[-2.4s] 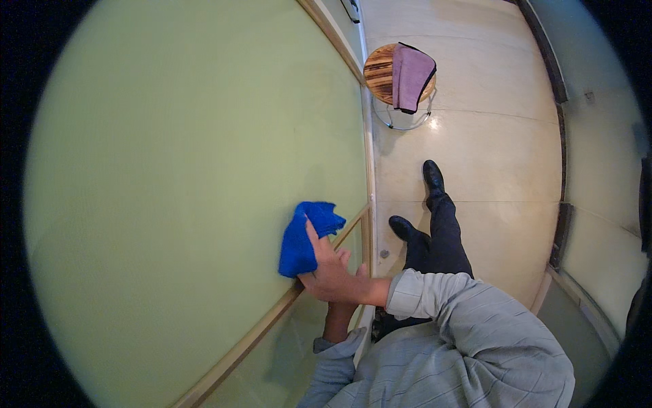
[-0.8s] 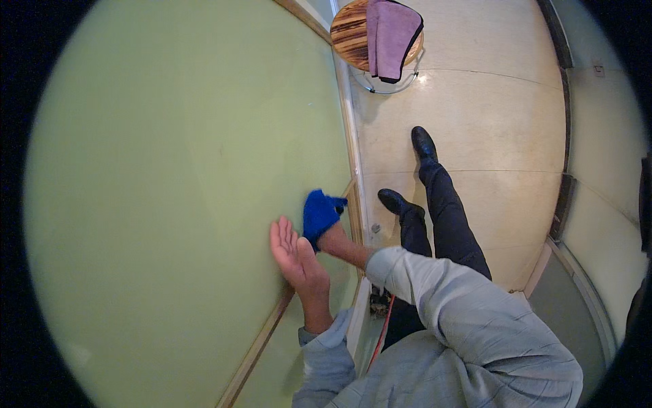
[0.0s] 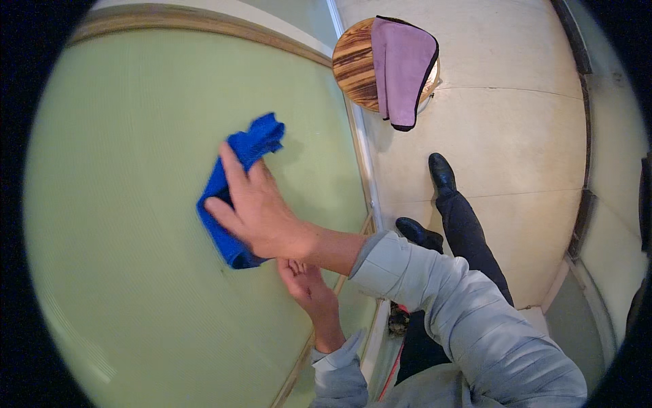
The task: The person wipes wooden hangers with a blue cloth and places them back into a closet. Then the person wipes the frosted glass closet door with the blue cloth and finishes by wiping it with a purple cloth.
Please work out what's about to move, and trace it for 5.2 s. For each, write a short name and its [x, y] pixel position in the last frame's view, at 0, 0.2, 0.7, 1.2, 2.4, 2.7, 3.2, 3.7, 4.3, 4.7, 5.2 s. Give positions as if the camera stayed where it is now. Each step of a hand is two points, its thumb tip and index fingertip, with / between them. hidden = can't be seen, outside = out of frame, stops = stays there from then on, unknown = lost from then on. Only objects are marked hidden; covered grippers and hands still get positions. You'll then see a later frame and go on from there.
blue cloth: [229, 184] [254, 110] [249, 123] [310, 111] [343, 262] [329, 233] [351, 263] [368, 250] [407, 261] stops
purple and gray cloth with black trim: [403, 69] [403, 69] [403, 69] [403, 69] [403, 69] [403, 69] [403, 69] [403, 69] [414, 65] [454, 66] [545, 50]
left hand: [307, 261]/[284, 244] [312, 239]/[278, 226] [319, 227]/[280, 213] [324, 226]/[283, 212] [330, 273]/[303, 261] [324, 284]/[295, 270] [339, 274]/[319, 261] [360, 259]/[356, 247] [398, 266]/[397, 255] stops
right hand: [226, 191]/[245, 137] [237, 108]/[255, 78] [231, 130]/[263, 91] [292, 112]/[292, 98] [327, 281]/[325, 264] [315, 240]/[313, 224] [344, 280]/[338, 270] [371, 278]/[371, 272] [415, 103]/[419, 114] [492, 85]/[492, 88] [515, 44]/[515, 34]

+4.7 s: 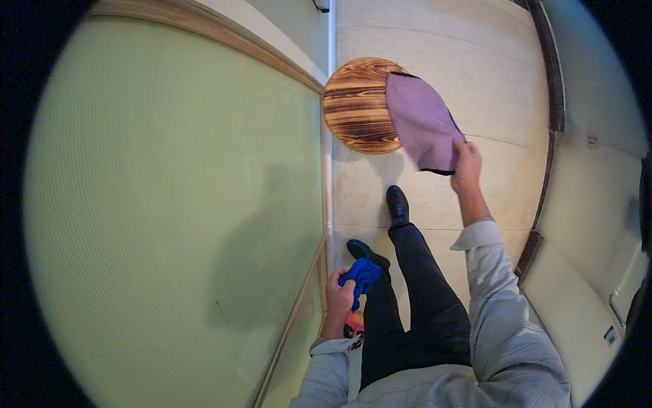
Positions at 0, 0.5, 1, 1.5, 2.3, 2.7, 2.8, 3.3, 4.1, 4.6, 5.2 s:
blue cloth: [361, 277] [363, 279] [362, 286] [365, 287] [348, 250] [344, 225] [341, 222] [340, 222] [351, 258] [348, 329] [376, 335]
purple and gray cloth with black trim: [424, 122] [505, 123] [399, 103] [398, 99] [442, 137] [447, 150] [446, 153] [445, 154] [444, 147] [434, 171] [476, 217]
round wooden stool: [369, 105] [369, 105] [369, 105] [368, 105] [415, 141] [419, 150] stops
left hand: [352, 281]/[351, 271] [354, 283]/[353, 272] [354, 289]/[353, 279] [357, 293]/[355, 281] [344, 261]/[344, 251] [341, 240]/[342, 231] [339, 238]/[340, 228] [336, 238]/[337, 229] [348, 265]/[348, 256] [346, 327]/[342, 320] [372, 329]/[372, 326]
right hand: [453, 141]/[453, 142] [481, 114]/[484, 105] [385, 150]/[391, 142] [392, 133]/[389, 136] [437, 168]/[432, 168] [438, 177]/[432, 179] [438, 179]/[433, 181] [445, 181]/[455, 183] [431, 149]/[440, 145] [445, 179]/[448, 176] [488, 233]/[487, 224]

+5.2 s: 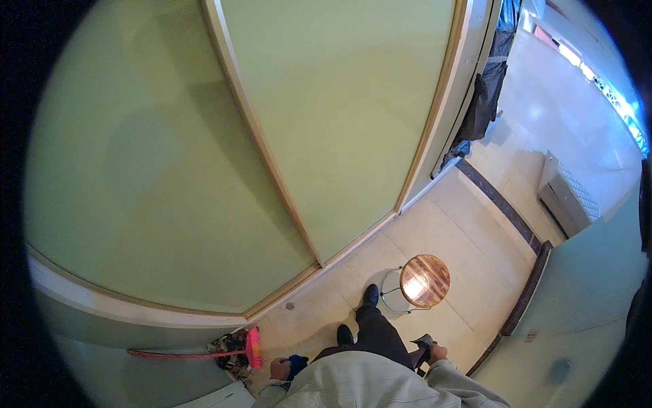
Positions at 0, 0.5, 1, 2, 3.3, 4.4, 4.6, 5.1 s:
blue cloth: [296, 364] [293, 359] [308, 341] [414, 287] [424, 281] stops
purple and gray cloth with black trim: [422, 349] [428, 313] [438, 270] [475, 289] [368, 288] [318, 295] [321, 294] [321, 207]
left hand: [288, 364]/[289, 363] [289, 360]/[288, 357] [307, 337]/[306, 331] [422, 279]/[410, 272] [354, 291]/[363, 284] [316, 292]/[319, 291] [324, 287]/[323, 284] [307, 233]/[300, 224]
right hand: [427, 358]/[430, 352] [434, 318]/[436, 315] [450, 272]/[447, 268] [484, 294]/[482, 291] [381, 283]/[383, 278] [330, 290]/[329, 278] [328, 288]/[325, 277] [324, 233]/[318, 211]

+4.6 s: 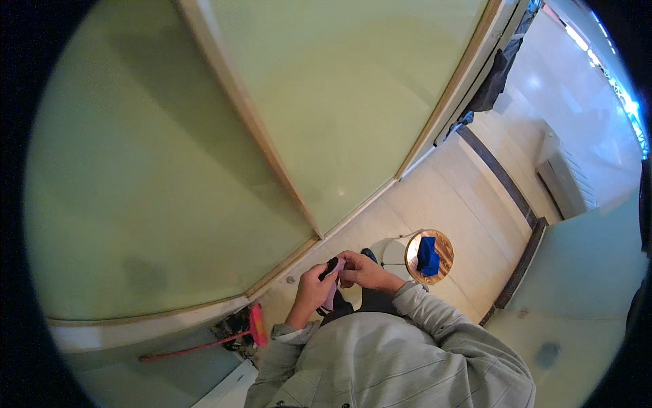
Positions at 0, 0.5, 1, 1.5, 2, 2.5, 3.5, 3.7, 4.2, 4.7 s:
purple and gray cloth with black trim: [331, 280] [329, 187] [352, 137] [418, 75] [382, 143] [397, 122] [380, 159] [357, 185] [342, 187] [324, 211]
left hand: [334, 274]/[332, 270] [315, 219]/[307, 209] [318, 230]/[312, 223] [314, 239]/[308, 234] [326, 239]/[322, 234] [326, 227]/[325, 223] [310, 262]/[311, 255] [313, 260]/[315, 256] [310, 258]/[311, 248] [326, 225]/[316, 200]
right hand: [339, 274]/[334, 262] [333, 217]/[326, 193] [330, 164]/[337, 128] [423, 61]/[444, 59] [389, 128]/[391, 129] [401, 112]/[405, 114] [374, 160]/[379, 160] [349, 182]/[353, 180] [338, 182]/[345, 176] [318, 210]/[327, 199]

